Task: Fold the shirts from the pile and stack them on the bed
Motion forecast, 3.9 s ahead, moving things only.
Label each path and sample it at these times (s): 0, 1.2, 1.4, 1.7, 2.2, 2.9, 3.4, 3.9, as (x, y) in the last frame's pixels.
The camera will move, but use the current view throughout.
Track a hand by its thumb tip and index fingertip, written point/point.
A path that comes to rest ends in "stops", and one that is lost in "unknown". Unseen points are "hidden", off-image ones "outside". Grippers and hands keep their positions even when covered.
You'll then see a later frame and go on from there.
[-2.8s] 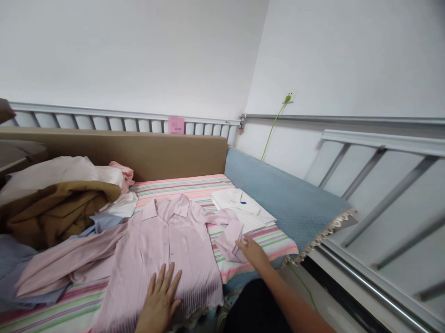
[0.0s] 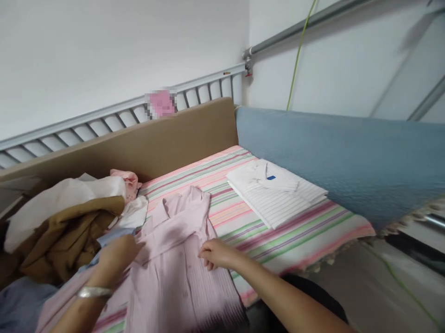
pink button-up shirt: (182, 268) (187, 245) (187, 246) (189, 246) (184, 266) (181, 273) (180, 269) (170, 273)
left hand: (148, 238)/(136, 245) (205, 190)/(198, 194) (204, 194)/(199, 193) (201, 189)/(201, 191) (203, 193)/(204, 185) outside (113, 271)/(118, 274) (129, 268)/(134, 270)
right hand: (203, 256)/(202, 262) (205, 255)/(201, 258) (203, 254)/(201, 258) (204, 256)/(201, 260) (201, 261)/(201, 269) outside outside (120, 283)/(133, 260)

